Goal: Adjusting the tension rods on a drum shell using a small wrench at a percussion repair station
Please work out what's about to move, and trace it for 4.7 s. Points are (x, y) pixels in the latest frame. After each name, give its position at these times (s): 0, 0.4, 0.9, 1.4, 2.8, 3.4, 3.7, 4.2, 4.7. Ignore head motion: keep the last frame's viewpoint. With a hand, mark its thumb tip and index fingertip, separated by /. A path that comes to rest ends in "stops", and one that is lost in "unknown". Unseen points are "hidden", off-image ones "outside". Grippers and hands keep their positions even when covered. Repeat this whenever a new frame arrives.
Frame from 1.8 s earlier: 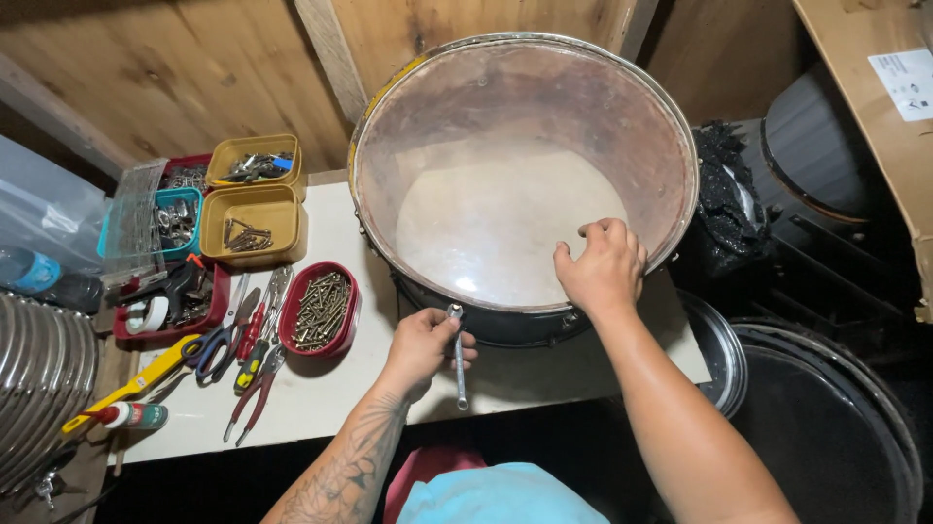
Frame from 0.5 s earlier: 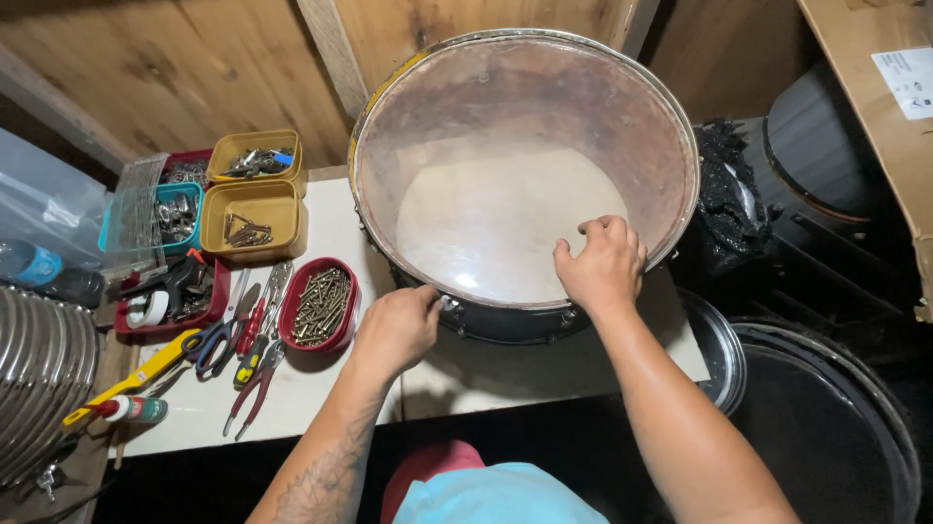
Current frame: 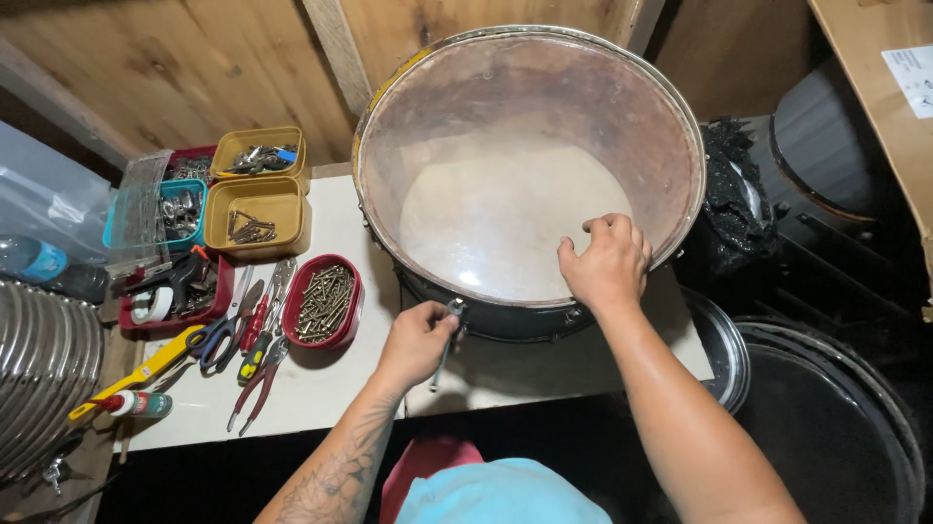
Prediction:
large black drum with clear head: (529, 176) (526, 176) (512, 176) (493, 172) (490, 170) (489, 172) (488, 174) (496, 173) (496, 188)
small silver combination wrench: (445, 346) (434, 313) (441, 348) (432, 308) (459, 351) (410, 303) (343, 253) (348, 200) (416, 305)
left hand: (460, 322)/(461, 320) (448, 305)/(452, 306) (449, 319)/(453, 321) (440, 306)/(445, 306) (457, 312)/(461, 318) (418, 305)/(422, 306) (363, 248)/(358, 257) (369, 194)/(366, 209) (422, 298)/(410, 316)
right hand: (565, 245)/(586, 233) (565, 244)/(585, 232) (569, 240)/(591, 229) (570, 238)/(597, 227) (570, 234)/(595, 229) (575, 235)/(596, 227) (575, 292)/(590, 291) (486, 286)/(497, 322) (648, 309)/(635, 329)

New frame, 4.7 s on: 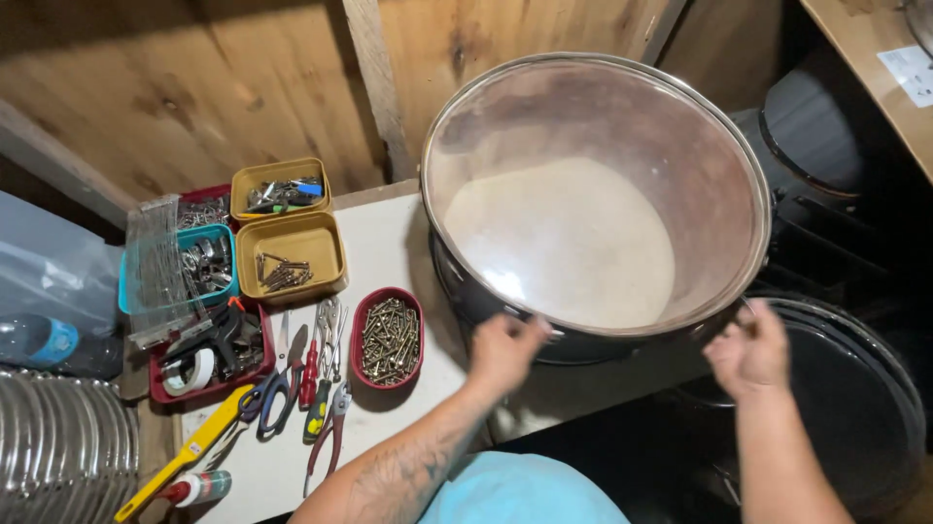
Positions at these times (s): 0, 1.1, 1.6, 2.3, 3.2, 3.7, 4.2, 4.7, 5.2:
large black drum with clear head: (593, 202) (604, 197) (599, 201) (614, 198) stops
small silver combination wrench: (534, 329) (433, 405) (433, 405) hidden hidden hidden hidden hidden hidden
left hand: (547, 321)/(530, 341) (361, 355)/(382, 325) (380, 337)/(393, 326) (566, 336)/(575, 322) (573, 340)/(579, 338) (592, 335)/(570, 330) (583, 346)/(565, 341) stops
right hand: (757, 301)/(747, 322) (672, 303)/(695, 291) (700, 302)/(717, 280) (559, 356)/(585, 324) (572, 346)/(586, 324) (581, 339)/(586, 334) (578, 348)/(583, 334) stops

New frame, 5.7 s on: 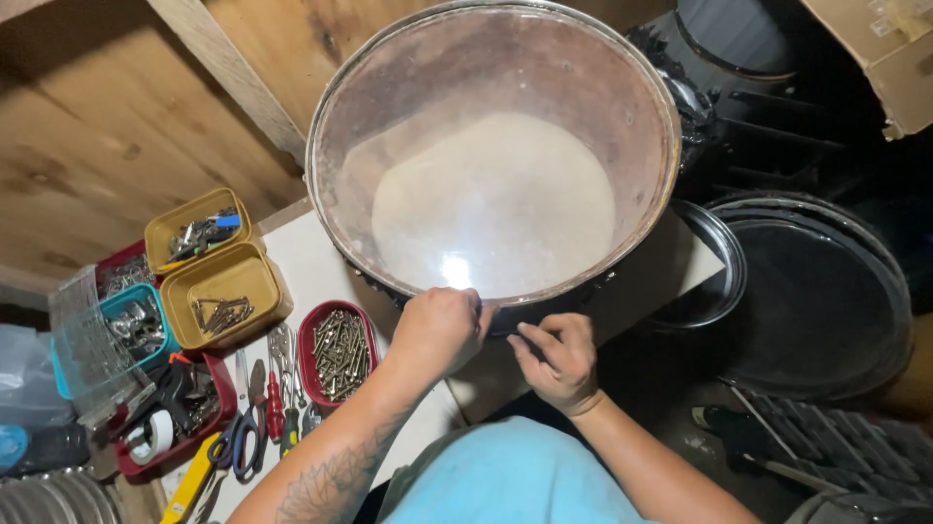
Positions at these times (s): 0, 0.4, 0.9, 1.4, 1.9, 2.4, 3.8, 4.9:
small silver combination wrench: hidden hidden hidden hidden hidden hidden (420, 380) (453, 377)
left hand: (482, 320)/(470, 322) (484, 318)/(466, 326) (486, 313)/(471, 321) (486, 315)/(467, 318) (483, 314)/(470, 321) (484, 311)/(471, 320) (419, 389)/(411, 384) (460, 359)/(460, 346)
right hand: (513, 340)/(519, 329) (507, 330)/(500, 323) (504, 332)/(494, 328) (511, 337)/(506, 338) (503, 334)/(501, 335) (508, 335)/(497, 329) (485, 319)/(519, 348) (493, 326)/(498, 333)

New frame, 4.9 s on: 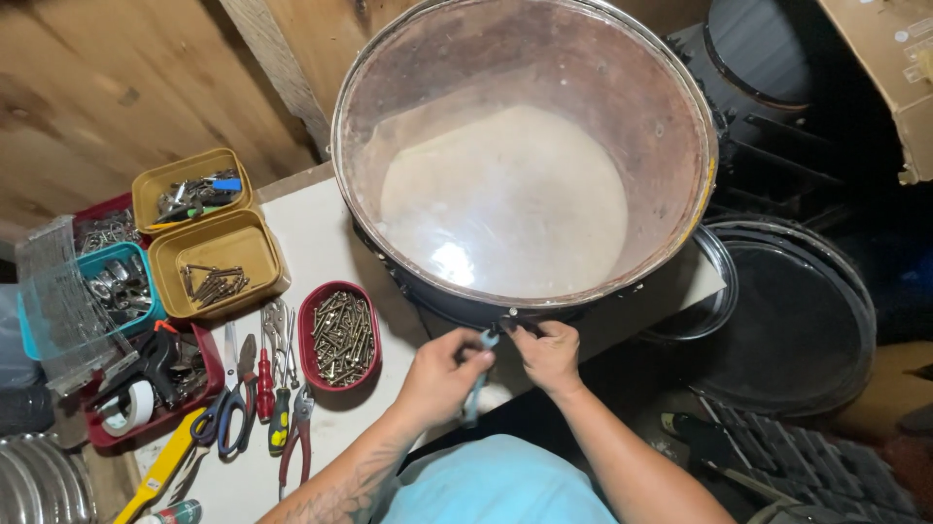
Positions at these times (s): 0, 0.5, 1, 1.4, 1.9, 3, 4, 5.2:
small silver combination wrench: (478, 377) (525, 367) (538, 363) (557, 343) (555, 347) (483, 314) (491, 314) (506, 323)
left hand: (487, 359)/(486, 345) (527, 338)/(520, 335) (530, 329)/(522, 333) (529, 315)/(526, 323) (531, 317)/(527, 324) (489, 320)/(487, 317) (498, 319)/(492, 316) (509, 340)/(518, 322)

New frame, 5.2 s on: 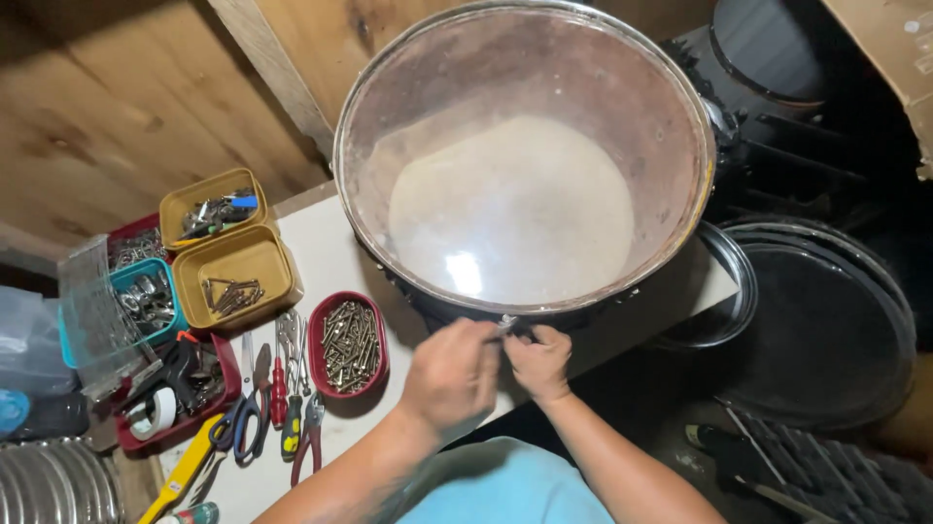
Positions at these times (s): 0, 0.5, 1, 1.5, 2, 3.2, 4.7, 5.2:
small silver combination wrench: (493, 330) (459, 322) (451, 326) (445, 341) (490, 369) (462, 355) (528, 360) (476, 317)
left hand: (496, 347)/(505, 329) (462, 333)/(458, 333) (451, 336)/(456, 328) (447, 355)/(449, 347) (496, 334)/(494, 331) (486, 327)/(489, 332) (507, 321)/(511, 321) (482, 324)/(475, 320)

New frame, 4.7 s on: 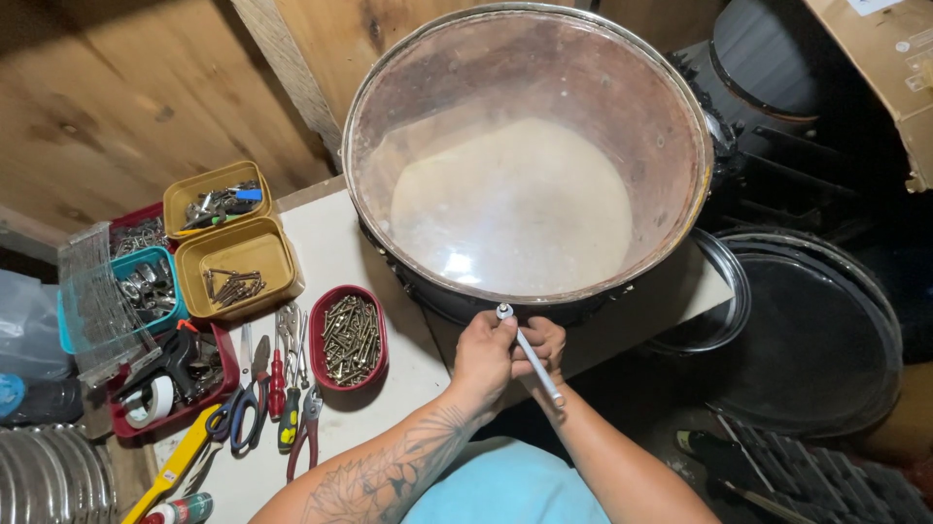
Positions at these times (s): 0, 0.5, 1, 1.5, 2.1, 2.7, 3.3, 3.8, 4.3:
small silver combination wrench: (532, 357) (483, 313) (522, 365) (522, 363) (449, 308) (463, 356) (498, 370) (523, 361) (483, 311)
left hand: (513, 317)/(516, 318) (488, 319)/(481, 316) (519, 322)/(521, 325) (512, 319)/(514, 323) (452, 310)/(453, 309) (471, 331)/(475, 323) (505, 333)/(503, 329) (513, 319)/(511, 321) (491, 317)/(491, 313)
right hand: (529, 325)/(527, 347) (502, 319)/(512, 330) (521, 330)/(528, 344) (516, 331)/(530, 344) (502, 326)/(512, 335) (515, 323)/(522, 324) (510, 320)/(527, 300) stops

